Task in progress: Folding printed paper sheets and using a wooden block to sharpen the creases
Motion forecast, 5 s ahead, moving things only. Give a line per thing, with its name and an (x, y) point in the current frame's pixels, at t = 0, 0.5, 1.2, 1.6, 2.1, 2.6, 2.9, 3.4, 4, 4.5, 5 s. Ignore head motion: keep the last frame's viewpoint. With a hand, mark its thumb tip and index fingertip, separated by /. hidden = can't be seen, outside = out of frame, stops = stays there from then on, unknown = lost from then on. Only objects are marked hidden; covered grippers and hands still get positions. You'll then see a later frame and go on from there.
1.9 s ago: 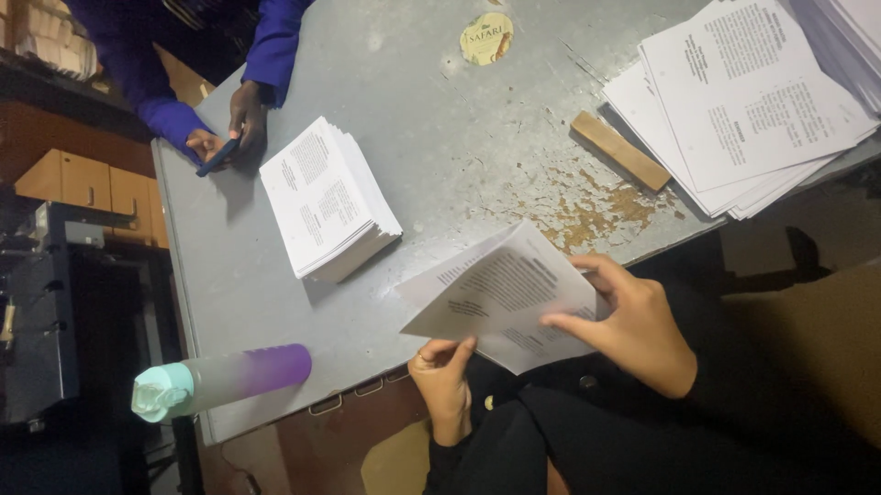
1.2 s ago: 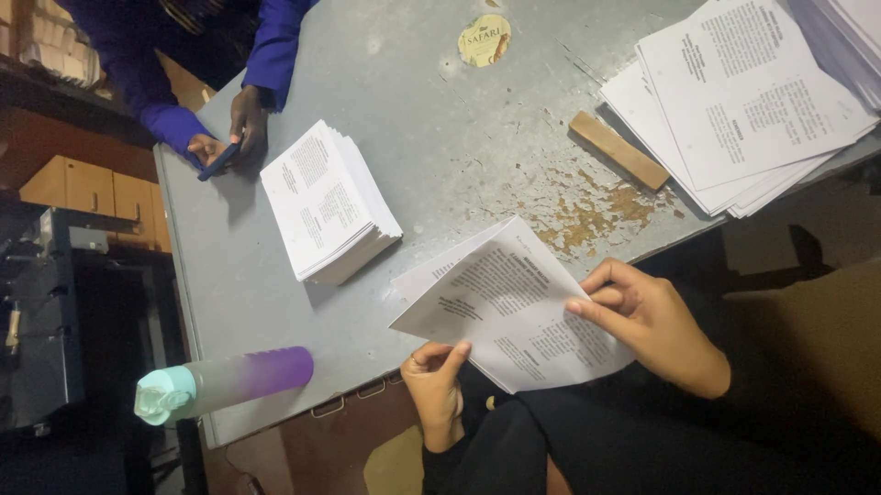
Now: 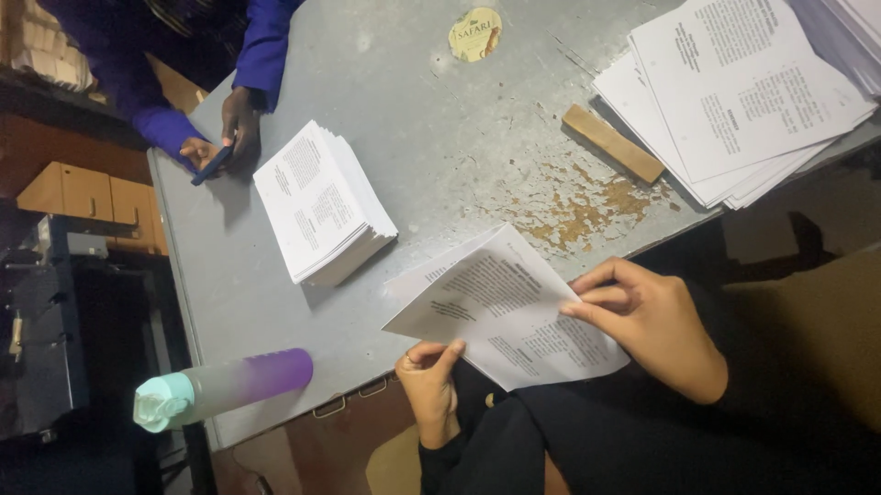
folded printed paper sheet: (507, 308) (506, 312) (506, 311) (504, 282) (495, 239) (499, 237) (491, 226) (495, 226) (495, 225) (487, 228) (489, 230)
left hand: (462, 342)/(449, 352) (459, 346)/(447, 357) (460, 351)/(447, 360) (460, 324)/(448, 326) (450, 265)/(444, 263) (455, 262)/(442, 257) (451, 252)/(439, 247) (452, 249)/(434, 245) (483, 243)/(491, 234) (515, 256)/(496, 232) (512, 255)/(495, 233)
right hand: (566, 313)/(578, 298) (572, 300)/(576, 296) (577, 292)/(577, 288) (573, 261)/(574, 254) (545, 219)/(545, 207) (545, 216)/(547, 209) (539, 201)/(539, 195) (542, 202)/(544, 196) (539, 203)/(545, 198) (509, 228)/(508, 225) (530, 196)/(531, 198)

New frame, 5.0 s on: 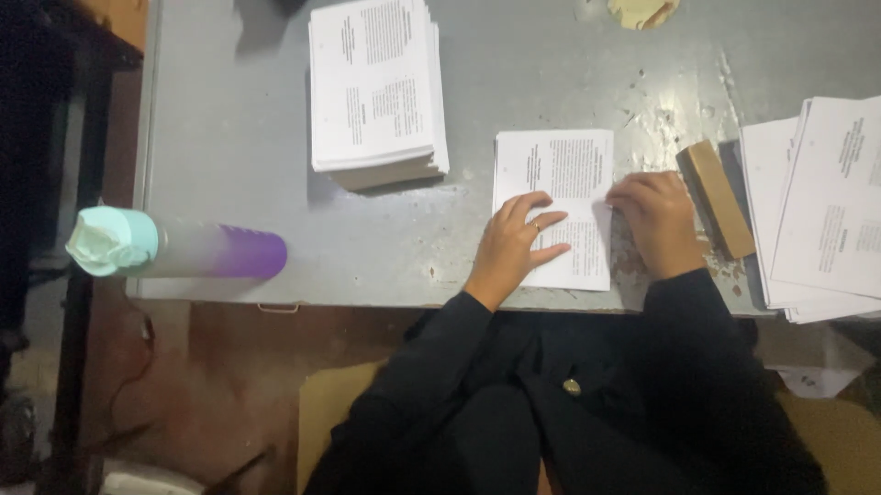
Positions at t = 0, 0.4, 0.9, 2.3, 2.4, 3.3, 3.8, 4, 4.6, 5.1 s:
folded printed paper sheet: (553, 209) (554, 207) (554, 209) (550, 208) (551, 208) (551, 201) (537, 236) (536, 241) (535, 235) (545, 239)
wooden block: (717, 199) (717, 199) (686, 203) (649, 300) (657, 300) (687, 266) (724, 213) stops
left hand: (567, 247)/(562, 217) (569, 245)/(564, 214) (566, 245)/(562, 215) (563, 250)/(558, 217) (565, 248)/(560, 216) (564, 255)/(560, 219) (536, 273)/(535, 258) (562, 278)/(537, 262) (567, 280)/(537, 258) (570, 281)/(542, 260)
right hand: (611, 197)/(612, 199) (612, 217)/(614, 213) (642, 201)/(632, 178) (615, 310)/(577, 302) (632, 314)/(590, 291) (653, 247)/(647, 229) (629, 161)/(599, 161) (627, 162)/(601, 162) (622, 158)/(599, 165) (627, 153)/(618, 153)

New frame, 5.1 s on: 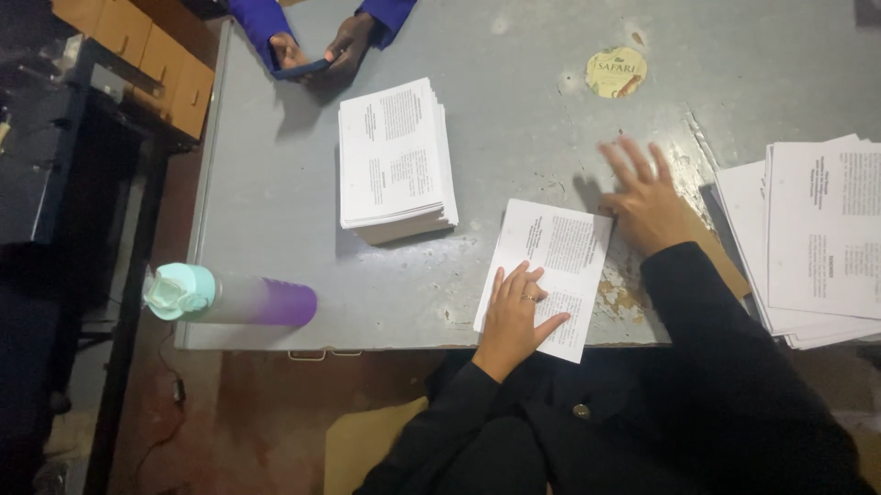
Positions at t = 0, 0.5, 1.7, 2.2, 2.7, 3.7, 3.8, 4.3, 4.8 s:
folded printed paper sheet: (545, 279) (542, 275) (541, 270) (614, 310) (803, 222) (795, 245) stops
folded printed paper sheet: (391, 151) (391, 151) (391, 151) (391, 151) (391, 151) (384, 154) (419, 178) (545, 265) (547, 285)
wooden block: (713, 253) (668, 275) (646, 197) (646, 197) (646, 197) (643, 183) (654, 173) (660, 168) (660, 168)
left hand: (571, 317)/(544, 299) (570, 312)/(543, 295) (510, 283)/(515, 272) (472, 284)/(484, 283) (428, 226)/(422, 218) (416, 195)/(411, 178) (439, 223)/(435, 205) (555, 309)/(556, 297) (514, 251)/(495, 230)
right hand: (613, 201)/(605, 201) (619, 264)/(609, 252) (540, 311)/(531, 289) (669, 365)/(635, 350) (869, 286)/(858, 246) (648, 222)/(641, 199) (648, 232)/(647, 192) (569, 354)/(569, 319) (583, 351)/(584, 347)

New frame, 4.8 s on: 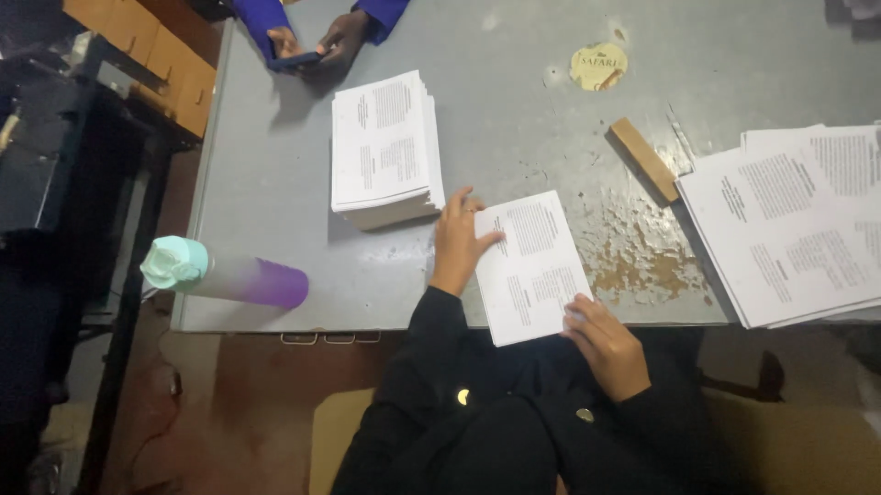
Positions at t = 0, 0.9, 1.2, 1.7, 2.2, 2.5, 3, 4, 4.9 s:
folded printed paper sheet: (533, 268) (591, 250) (589, 252) (562, 263) (534, 287) (537, 292) (539, 288) (540, 296) (521, 319)
left hand: (502, 237)/(484, 216) (600, 286)/(598, 266) (604, 242)/(598, 204) (597, 307)/(585, 262) (467, 334)/(475, 332) (495, 313)/(488, 294) (490, 289)/(496, 287) (489, 308)/(480, 301) (478, 320)/(475, 328)
right hand: (565, 329)/(566, 325) (645, 292)/(648, 308) (641, 306)/(667, 270) (610, 314)/(605, 309) (589, 315)/(569, 290) (590, 318)/(572, 294) (578, 326)/(553, 300) (580, 313)/(593, 301) (595, 344)/(595, 333)

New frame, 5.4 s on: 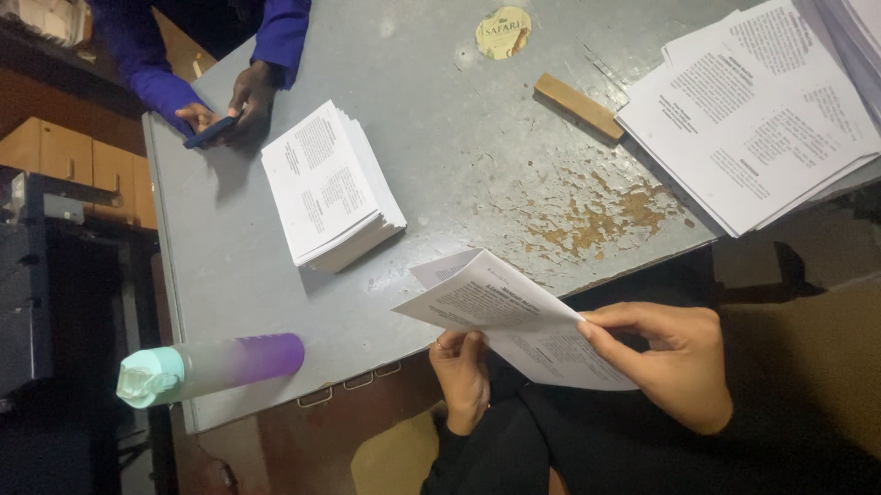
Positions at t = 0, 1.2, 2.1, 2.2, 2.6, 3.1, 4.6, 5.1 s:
folded printed paper sheet: (515, 323) (509, 237) (507, 231) (507, 231) (507, 229) (510, 228) (500, 224) (500, 223)
left hand: (478, 333)/(481, 341) (467, 258)/(458, 251) (465, 252)/(456, 246) (465, 253)/(456, 246) (466, 253)/(455, 246) (470, 254)/(455, 245) (457, 242)/(431, 232) (527, 249)/(538, 224)
right hand: (584, 326)/(584, 326) (559, 220)/(557, 208) (556, 210)/(553, 200) (557, 209)/(553, 200) (556, 206)/(555, 200) (558, 204)/(560, 196) (551, 202)/(552, 193) (549, 199)/(552, 194)

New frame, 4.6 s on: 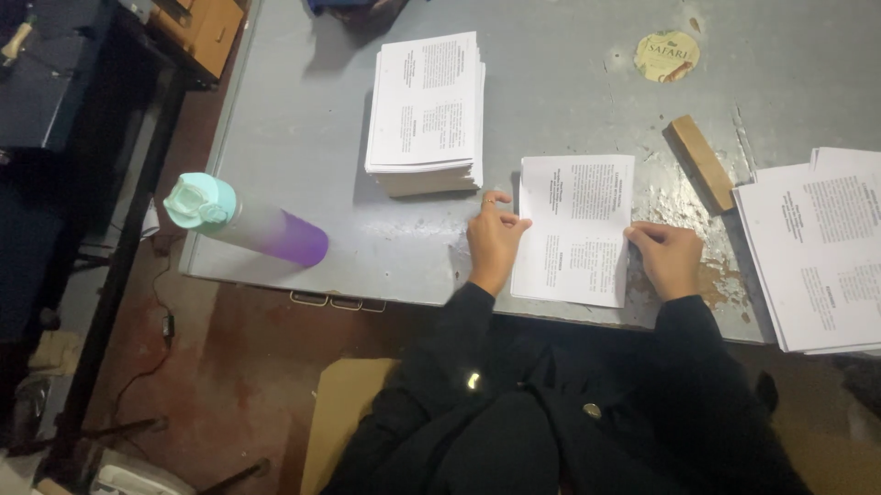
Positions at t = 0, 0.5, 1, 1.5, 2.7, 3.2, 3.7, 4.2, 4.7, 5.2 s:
folded printed paper sheet: (573, 230) (575, 228) (572, 230) (571, 234) (572, 228) (570, 230) (572, 238) (574, 231) (574, 276) (830, 236)
wooden block: (702, 162) (702, 162) (702, 162) (699, 165) (672, 189) (668, 255) (668, 223) (707, 282) (700, 226) (700, 226)
left hand: (527, 225)/(509, 203) (593, 265)/(617, 247) (595, 272)/(613, 251) (591, 276)/(606, 259) (594, 274)/(591, 204) (592, 276)/(588, 207) (590, 267)/(585, 204) (580, 255)/(590, 221) (480, 218)/(490, 205) (475, 134)/(449, 118)
right hand: (627, 233)/(633, 226) (629, 230)/(634, 227) (626, 222)/(626, 226) (669, 193)/(687, 160) (649, 187)/(627, 179) (644, 252)/(618, 234) (628, 204)/(613, 209) (677, 276)/(671, 251) (606, 332)/(578, 316) (834, 336)/(804, 280)

